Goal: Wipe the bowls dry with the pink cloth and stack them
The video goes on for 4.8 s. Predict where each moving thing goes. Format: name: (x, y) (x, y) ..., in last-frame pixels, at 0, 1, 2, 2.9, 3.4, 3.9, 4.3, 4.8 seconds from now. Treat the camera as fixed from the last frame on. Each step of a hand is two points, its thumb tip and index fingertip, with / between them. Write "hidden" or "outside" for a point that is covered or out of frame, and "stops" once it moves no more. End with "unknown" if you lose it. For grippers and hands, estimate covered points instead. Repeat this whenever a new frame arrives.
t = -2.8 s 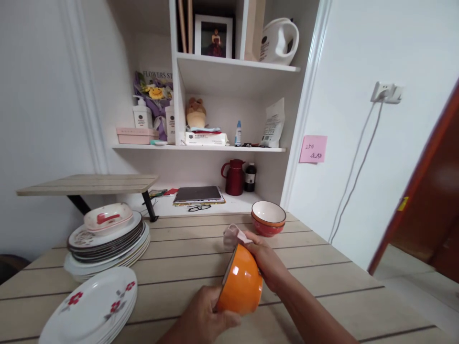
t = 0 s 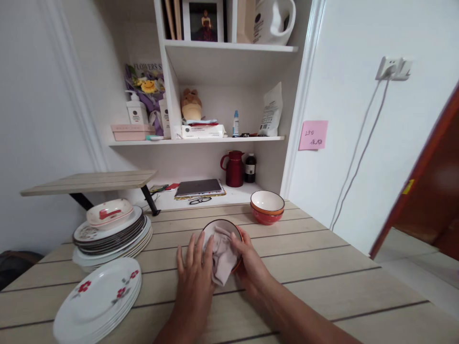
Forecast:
orange bowl with white interior: (222, 247) (226, 255) (211, 250) (217, 248) (226, 252) (226, 256) (211, 249) (241, 270)
pink cloth: (223, 255) (217, 259) (230, 281) (222, 265) (234, 274) (229, 270) (226, 265) (242, 283)
left hand: (202, 274)/(214, 240) (220, 275)/(230, 274) (221, 272)/(227, 253) (218, 271)/(227, 260) (234, 278)/(244, 267) (227, 277)/(235, 270) (221, 272)/(230, 255) (241, 289)/(244, 281)
right hand: (232, 233)/(234, 227) (233, 233)/(225, 228) (216, 254)/(220, 232) (225, 249)/(231, 214) (234, 243)/(226, 223) (240, 245)/(231, 212) (221, 252)/(220, 226) (244, 250)/(232, 236)

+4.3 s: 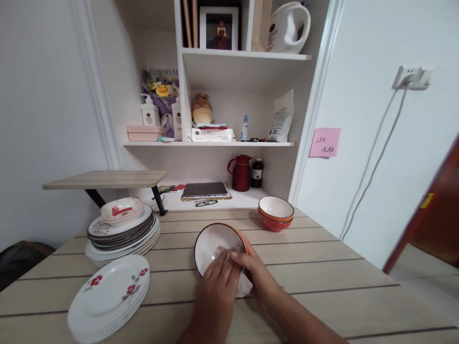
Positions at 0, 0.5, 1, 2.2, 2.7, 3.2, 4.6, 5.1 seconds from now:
orange bowl with white interior: (221, 251) (252, 274) (216, 247) (232, 259) (221, 254) (244, 267) (218, 246) (233, 255)
pink cloth: (235, 269) (250, 289) (227, 263) (239, 275) (237, 272) (248, 286) (228, 266) (244, 275)
left hand: (230, 275)/(239, 258) (250, 294)/(253, 287) (222, 271)/(230, 259) (235, 281)/(242, 270) (232, 274)/(240, 262) (244, 290)/(248, 283) (224, 269)/(231, 258) (243, 281)/(249, 271)
right hand: (232, 255)/(229, 229) (255, 254)/(242, 240) (241, 258)/(232, 221) (254, 239)/(235, 223) (233, 249)/(229, 235) (254, 248)/(242, 233) (243, 250)/(230, 226) (240, 246)/(231, 231)

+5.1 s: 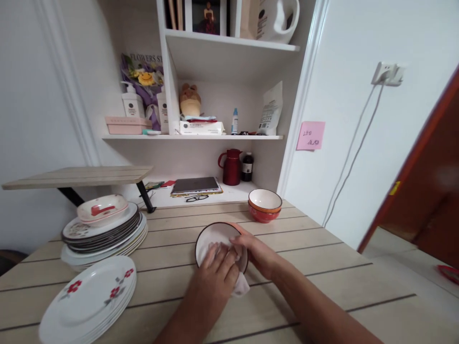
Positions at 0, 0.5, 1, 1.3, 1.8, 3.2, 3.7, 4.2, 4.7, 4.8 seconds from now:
orange bowl with white interior: (222, 249) (216, 244) (211, 245) (236, 258) (196, 244) (225, 237) (211, 250) (208, 250) (210, 254) (212, 261)
pink cloth: (234, 269) (222, 260) (223, 260) (236, 281) (207, 255) (229, 231) (229, 256) (221, 261) (220, 262) (226, 272)
left hand: (233, 275)/(239, 264) (219, 269)/(226, 261) (224, 272)/(231, 256) (238, 284)/(242, 277) (214, 261)/(210, 244) (189, 244)/(177, 228) (178, 257)/(211, 231) (179, 249)/(208, 241) (181, 251)/(212, 243) (185, 254)/(217, 248)
right hand: (230, 240)/(221, 226) (239, 244)/(223, 221) (224, 245)/(220, 223) (244, 252)/(228, 229) (223, 254)/(214, 225) (231, 239)/(221, 235) (223, 244)/(213, 243) (218, 256)/(213, 245) (234, 228)/(236, 210) (225, 243)/(219, 222)

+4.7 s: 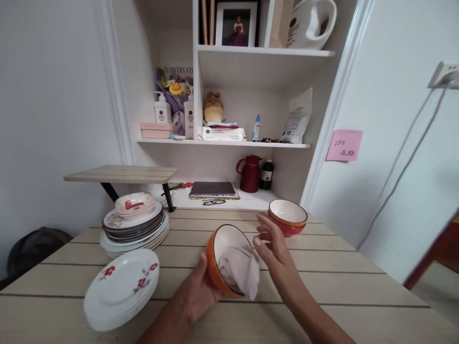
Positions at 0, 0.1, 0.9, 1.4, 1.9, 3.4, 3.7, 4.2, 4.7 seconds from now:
orange bowl with white interior: (230, 260) (232, 267) (236, 277) (235, 269) (228, 258) (236, 259) (236, 259) (231, 265) (238, 255)
pink cloth: (240, 270) (248, 282) (236, 289) (234, 291) (241, 271) (254, 247) (254, 245) (226, 272) (257, 240)
left hand: (203, 252)/(232, 249) (207, 257)/(237, 255) (213, 259)/(239, 270) (210, 254)/(235, 265) (209, 248)/(233, 247) unknown
right hand: (257, 237)/(258, 219) (247, 252)/(241, 229) (240, 283)/(222, 263) (238, 289)/(227, 283) (227, 288)/(230, 278) (241, 259)/(236, 238) (244, 259)/(235, 238) (230, 318)/(210, 278) (243, 259)/(235, 237)

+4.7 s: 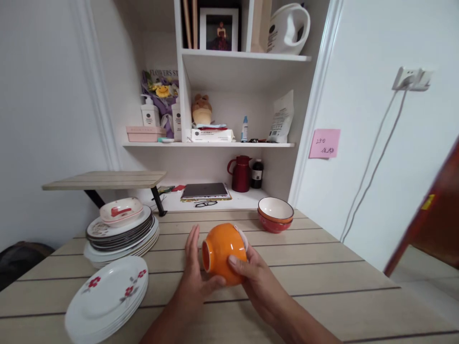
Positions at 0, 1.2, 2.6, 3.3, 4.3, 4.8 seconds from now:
orange bowl with white interior: (225, 254) (217, 258) (219, 262) (216, 271) (213, 264) (214, 276)
pink cloth: (243, 238) hidden (234, 247) (216, 270) (224, 264) (207, 287)
right hand: (230, 258)/(223, 237) (218, 279)/(210, 257) (223, 267)/(215, 251) (207, 332)/(194, 272) (217, 308)/(206, 253) (205, 336)/(185, 294)

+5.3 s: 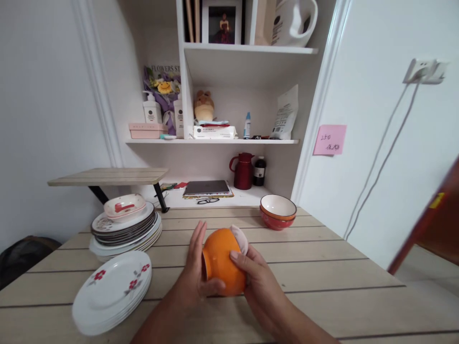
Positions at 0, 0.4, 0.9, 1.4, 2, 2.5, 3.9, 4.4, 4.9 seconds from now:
orange bowl with white interior: (224, 262) (228, 261) (221, 268) (225, 256) (219, 265) (221, 253) (211, 258) (227, 261) (220, 270)
pink cloth: (240, 240) (242, 237) (217, 262) (216, 265) (216, 268) hidden (220, 261) (242, 236) (213, 265)
left hand: (222, 285)/(203, 226) (240, 306)/(222, 236) (197, 252)/(223, 252) (229, 297)/(208, 228) (194, 254)/(220, 248) unknown
right hand: (233, 251)/(227, 237) (236, 247)/(230, 232) (215, 330)/(199, 266) (228, 259)/(221, 244) (215, 334)/(198, 268) (222, 271)/(214, 260) (213, 289)/(206, 276) (240, 240)/(228, 232) (209, 334)/(189, 292)

